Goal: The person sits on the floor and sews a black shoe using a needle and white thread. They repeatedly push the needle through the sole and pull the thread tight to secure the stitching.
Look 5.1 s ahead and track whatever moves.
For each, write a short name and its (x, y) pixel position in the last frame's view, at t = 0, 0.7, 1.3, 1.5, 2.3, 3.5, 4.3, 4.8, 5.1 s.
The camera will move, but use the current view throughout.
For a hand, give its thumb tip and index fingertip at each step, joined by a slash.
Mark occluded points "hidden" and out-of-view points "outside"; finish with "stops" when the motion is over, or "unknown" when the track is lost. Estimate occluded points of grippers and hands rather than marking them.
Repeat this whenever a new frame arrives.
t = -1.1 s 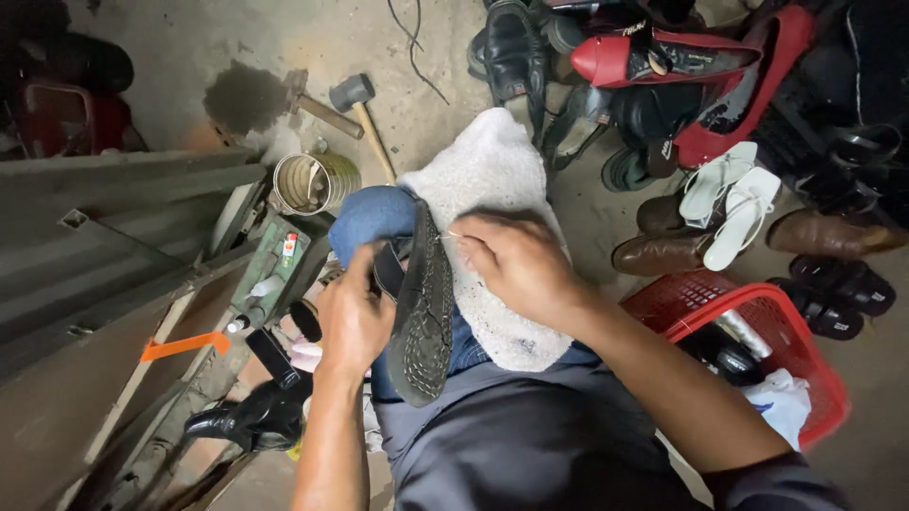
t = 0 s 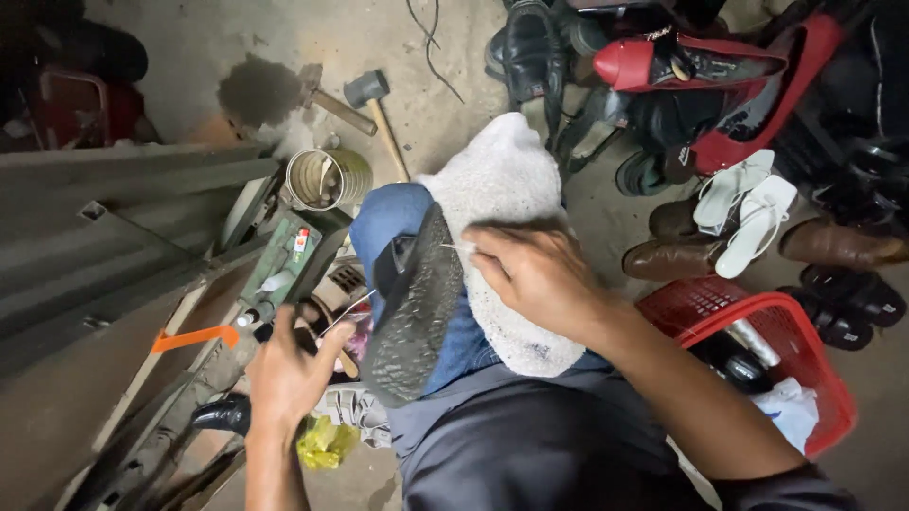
black flip-flop sandal: (413, 302) (378, 342) (440, 315) (457, 313) (507, 286) (513, 262) (517, 287) (512, 296) (513, 287)
metal sewing needle tool: (345, 312) (368, 334) (404, 315) (422, 326) (457, 332) (427, 279) (422, 290) (415, 294) (411, 297)
white thread: (452, 246) (387, 296) hidden hidden (404, 308) (508, 283) (448, 293) stops
left hand: (354, 324)/(324, 318) (388, 315)/(381, 339) (418, 297)/(425, 290) (443, 310)/(440, 331) (476, 338)/(475, 347) (448, 287)/(434, 250) (431, 287)/(455, 283) (438, 316)/(467, 313) (424, 302)/(445, 289)
right hand: (478, 255)/(463, 243) (400, 461)/(393, 323) (490, 360)/(472, 304) (488, 347)/(477, 294) (570, 332)/(601, 283) (527, 300)/(518, 284) (509, 307)/(488, 292) (483, 340)/(468, 335) (481, 319)/(478, 316)

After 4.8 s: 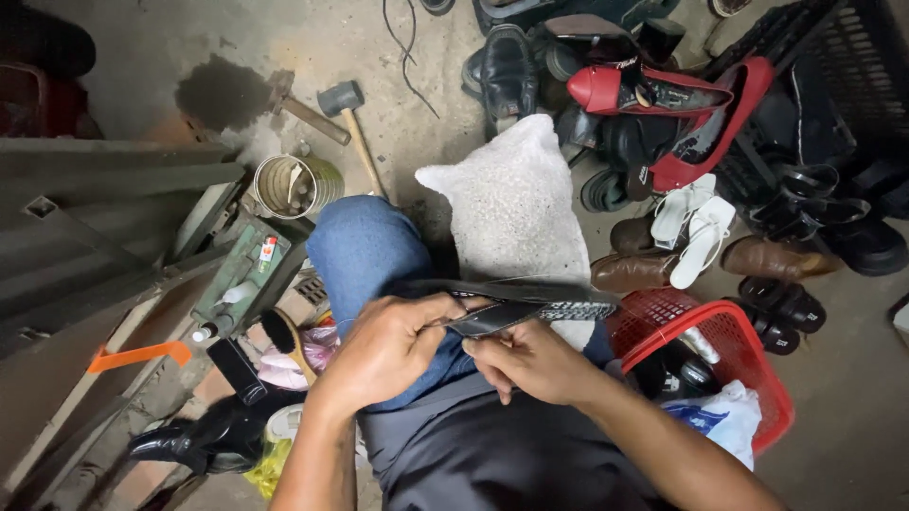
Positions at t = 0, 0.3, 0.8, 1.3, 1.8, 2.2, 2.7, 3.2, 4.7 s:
black flip-flop sandal: (504, 304) (509, 294) (502, 289) (502, 295) (510, 294) (512, 293) (520, 291) stops
metal sewing needle tool: (412, 302) (410, 304) (355, 324) (399, 324) (409, 311) (419, 298) (433, 280) (419, 260) (416, 294)
white thread: (447, 299) (449, 298) (488, 309) (433, 304) (422, 294) (415, 287) (482, 286) (448, 256) (461, 303)
left hand: (436, 324)/(463, 320) (422, 310)/(443, 296) (383, 304)/(386, 284) (421, 321)/(398, 269) (411, 307)/(402, 280) (396, 301)/(395, 295) (474, 267)/(487, 265) (436, 262)/(443, 258) (450, 285)/(453, 309)
right hand: (473, 349)/(457, 345) (477, 326)/(473, 323) (516, 322)/(494, 327) (518, 313)/(511, 301) (522, 298)/(507, 268) (505, 304)/(473, 291) (497, 299)/(471, 279) (496, 307)/(472, 311) (478, 308)/(478, 319)

